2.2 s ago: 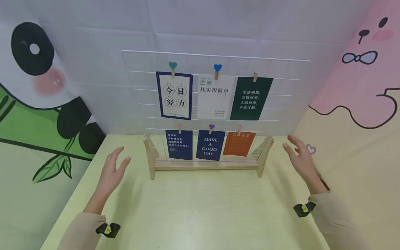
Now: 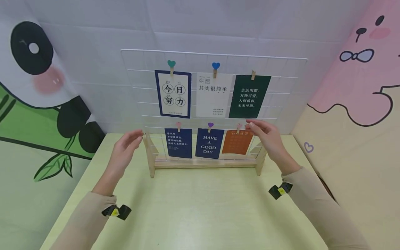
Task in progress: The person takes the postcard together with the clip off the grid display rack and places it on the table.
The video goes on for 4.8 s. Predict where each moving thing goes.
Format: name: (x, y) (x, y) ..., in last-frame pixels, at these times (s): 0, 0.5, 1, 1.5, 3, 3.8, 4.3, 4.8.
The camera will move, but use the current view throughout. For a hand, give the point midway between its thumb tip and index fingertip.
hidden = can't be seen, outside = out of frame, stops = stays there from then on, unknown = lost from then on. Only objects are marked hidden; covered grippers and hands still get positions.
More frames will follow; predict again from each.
left hand: (136, 133) (140, 131) (143, 129) (146, 128) (152, 117) (153, 113) stops
right hand: (243, 123) (233, 119) (225, 114) (216, 110) (193, 87) (178, 69) (173, 64) (170, 62)

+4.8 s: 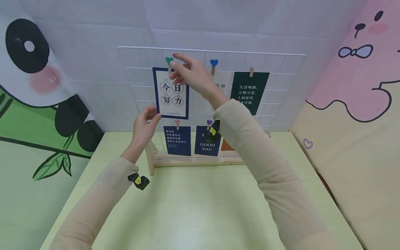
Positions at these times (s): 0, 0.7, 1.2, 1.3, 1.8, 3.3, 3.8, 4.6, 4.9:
white postcard with navy border: (171, 93) (172, 93) (172, 93) (172, 93) (172, 95) (169, 104) (168, 110) (166, 121) (165, 124)
wooden clip with green heart: (169, 64) (168, 63) (168, 64) (168, 64) (169, 65) (182, 92) (196, 102) (217, 116) (222, 120)
left hand: (154, 111) (156, 113) (157, 113) (157, 113) (156, 114) (154, 124) (154, 130) (152, 140) (151, 143)
right hand: (168, 59) (164, 59) (165, 60) (165, 60) (165, 60) (178, 87) (191, 97) (213, 111) (218, 116)

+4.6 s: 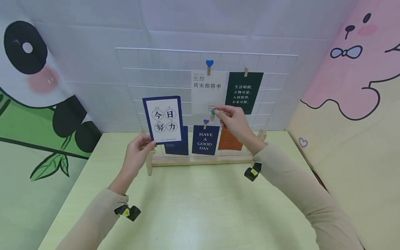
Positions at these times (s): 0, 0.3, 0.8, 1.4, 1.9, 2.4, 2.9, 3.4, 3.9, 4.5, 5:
white postcard with navy border: (164, 120) (162, 123) (160, 129) (151, 137) (148, 143) (141, 151) (134, 159) (125, 168) (117, 175) (109, 180) (106, 183)
wooden clip with green heart: (213, 115) (218, 119) (226, 127) (236, 134) (248, 139) (259, 147) (269, 151) (275, 158) (281, 166) (290, 172) (291, 173)
left hand: (150, 139) (149, 143) (147, 148) (138, 156) (135, 162) (128, 169) (120, 179) (110, 185) (101, 192) (93, 196) (91, 200)
right hand: (209, 110) (214, 115) (222, 122) (232, 130) (243, 136) (253, 144) (263, 148) (269, 154) (275, 162) (283, 169) (284, 171)

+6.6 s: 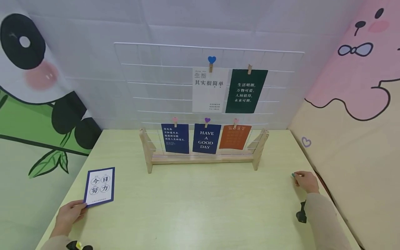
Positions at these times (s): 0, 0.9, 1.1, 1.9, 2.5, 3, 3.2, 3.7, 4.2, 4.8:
left hand: (80, 202) (79, 201) (77, 200) (99, 167) (117, 158) (131, 152) (137, 150) (150, 147) (163, 144) (171, 134)
right hand: (288, 174) (291, 176) (293, 175) (283, 147) (267, 134) (252, 125) (248, 120) (239, 113) (231, 109) (226, 101)

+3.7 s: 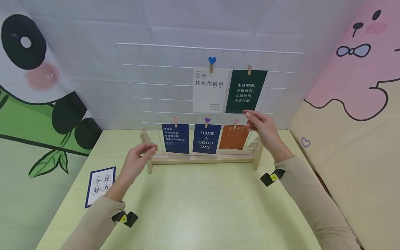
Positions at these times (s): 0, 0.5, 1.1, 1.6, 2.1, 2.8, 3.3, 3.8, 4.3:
left hand: (151, 146) (164, 144) (172, 134) (175, 128) (179, 121) (183, 113) (185, 110) (188, 109) (190, 111)
right hand: (239, 113) (231, 109) (226, 101) (224, 94) (221, 85) (216, 70) (211, 62) (208, 59) (207, 61)

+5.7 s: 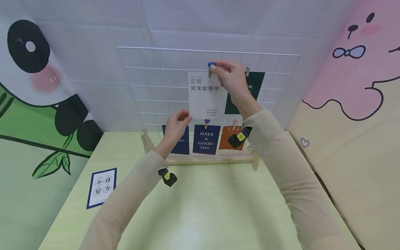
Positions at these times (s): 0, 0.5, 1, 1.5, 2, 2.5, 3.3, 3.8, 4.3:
white postcard with black text: (206, 95) (199, 100) (191, 106) (183, 118) (179, 124) (171, 132) (144, 152) (133, 166) (131, 174)
wooden clip with blue heart: (211, 69) (219, 77) (224, 86) (229, 99) (237, 114) (246, 124) (267, 140) (278, 155) (281, 164)
left hand: (186, 116) (181, 120) (174, 127) (167, 137) (164, 144) (156, 152) (131, 172) (119, 185) (116, 193)
right hand: (205, 66) (213, 75) (219, 83) (224, 96) (232, 110) (241, 120) (260, 137) (272, 152) (275, 161)

